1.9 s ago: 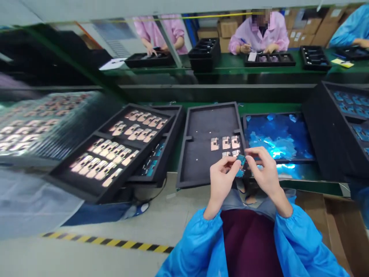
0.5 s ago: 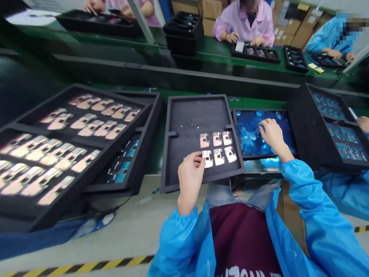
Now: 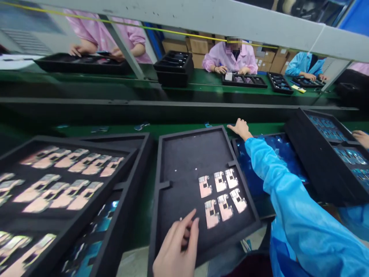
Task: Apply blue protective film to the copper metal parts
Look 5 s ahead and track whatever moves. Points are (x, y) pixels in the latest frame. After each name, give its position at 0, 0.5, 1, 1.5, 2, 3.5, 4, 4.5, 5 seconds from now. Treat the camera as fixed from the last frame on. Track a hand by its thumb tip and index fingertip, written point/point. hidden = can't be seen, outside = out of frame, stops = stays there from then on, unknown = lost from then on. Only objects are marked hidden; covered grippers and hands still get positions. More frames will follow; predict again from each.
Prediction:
copper metal part: hidden (239, 126) (269, 193) (267, 194) (244, 202) hidden (201, 217) stops
copper metal part: hidden hidden hidden hidden hidden (247, 143) (267, 206) (250, 212) (244, 224)
left hand: (197, 222)/(197, 212) (208, 215)/(211, 207) (280, 208)/(276, 202) (274, 205)/(271, 200) (252, 214)/(246, 203) (226, 202)/(224, 191) (268, 211)/(264, 202) (250, 217)/(251, 217) (245, 233)/(240, 216)
right hand: (229, 126)/(239, 121) (237, 134)/(240, 115) (279, 201)/(278, 198) (280, 202)/(275, 199) (270, 229)/(260, 233) (246, 152)/(242, 127) (268, 209)/(269, 203) (255, 214)/(248, 209) (251, 219)/(241, 228)

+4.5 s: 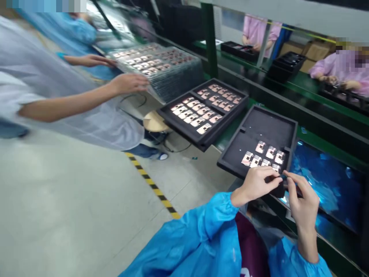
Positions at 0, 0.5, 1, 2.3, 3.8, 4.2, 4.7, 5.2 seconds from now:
copper metal part: (283, 177) (277, 176) (267, 158) (252, 148) stops
copper metal part: hidden hidden hidden (310, 139) (297, 176) (295, 178) (285, 171) (245, 142)
left hand: (281, 180)/(280, 183) (276, 180)/(275, 174) (268, 159)/(265, 157) (251, 141)/(248, 141) (293, 179)/(293, 179) (294, 185)/(293, 175) (288, 173)/(283, 168) (244, 140)/(243, 139)
right hand: (285, 182)/(283, 175) (280, 182)/(275, 174) (290, 196)/(284, 191) (306, 142)/(314, 141) (302, 181)/(297, 176) (296, 188)/(289, 179) (291, 199)/(280, 194) (318, 173)/(314, 172)

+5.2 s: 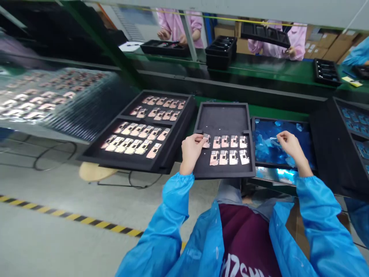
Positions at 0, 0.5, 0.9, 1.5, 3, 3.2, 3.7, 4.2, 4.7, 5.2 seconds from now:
copper metal part: hidden hidden (236, 103) (259, 109) (261, 162) (257, 160) (200, 139) (200, 142) stops
right hand: (278, 137)/(276, 138) (267, 109)/(265, 109) (234, 107)/(238, 102) (256, 116)/(257, 99) (268, 176)/(259, 173) (267, 180)/(258, 178) (283, 141)/(280, 140) (280, 126)/(280, 120) (254, 101)/(252, 101) (213, 101)/(211, 93)

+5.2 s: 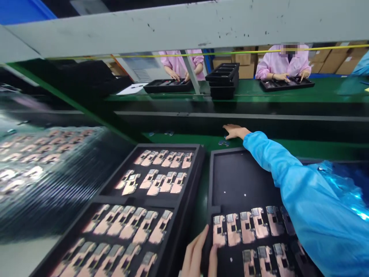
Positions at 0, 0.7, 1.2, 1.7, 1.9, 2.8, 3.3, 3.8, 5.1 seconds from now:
copper metal part: (224, 143) outside outside outside outside (248, 275) (240, 268) outside outside
copper metal part: hidden hidden hidden hidden hidden hidden hidden (276, 144) (339, 249)
right hand: (227, 139)/(223, 129) outside unknown

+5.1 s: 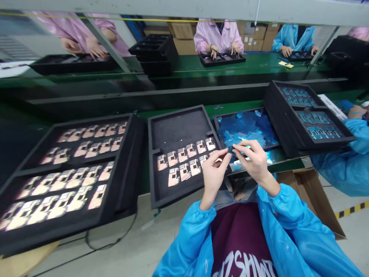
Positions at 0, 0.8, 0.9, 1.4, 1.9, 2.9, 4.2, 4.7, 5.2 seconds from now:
copper metal part: (232, 150) (177, 154) (168, 163) (162, 176) (169, 178) (163, 179) stops
copper metal part: hidden hidden hidden hidden hidden hidden (215, 155) (215, 153) (193, 126)
left hand: (231, 154)/(231, 150) (171, 159)/(169, 154) (160, 167)/(160, 161) (154, 180)/(158, 175) (159, 181)/(162, 179) (193, 170)/(198, 165) (215, 156)/(214, 156) (214, 155)/(213, 151) (193, 128)/(191, 128)
right hand: (236, 150)/(230, 146) (244, 151)/(238, 147) (246, 137)/(242, 135) (174, 183)/(167, 169) (178, 182)/(167, 172) (227, 107)/(234, 99) (217, 152)/(213, 153) (223, 161)/(215, 161) (240, 134)/(239, 133)

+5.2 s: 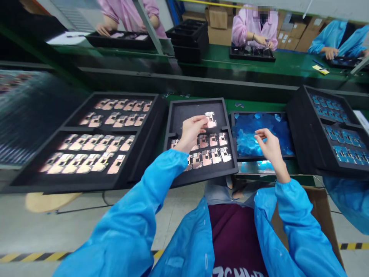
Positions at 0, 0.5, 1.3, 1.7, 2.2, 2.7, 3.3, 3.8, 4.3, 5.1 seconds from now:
copper metal part: (210, 119) (219, 122) stops
copper metal part: (239, 105) (239, 105) (251, 96) (235, 141) (234, 151) (235, 149) (207, 135) (212, 123) stops
left hand: (209, 121)/(208, 120) (212, 119)/(211, 116) (202, 122)/(206, 123) (232, 140)/(231, 138) (232, 151)/(232, 153) (233, 155)/(234, 147) (210, 135)/(207, 132) (214, 123)/(209, 122) (203, 94)/(207, 92) (218, 100)/(217, 97)
right hand: (255, 137)/(253, 136) (248, 108)/(250, 108) (252, 98)/(253, 97) (235, 137)/(235, 132) (237, 146)/(234, 150) (240, 153)/(233, 152) (250, 154)/(244, 152) (262, 121)/(261, 118) (256, 132)/(251, 131) (247, 117)/(248, 108)

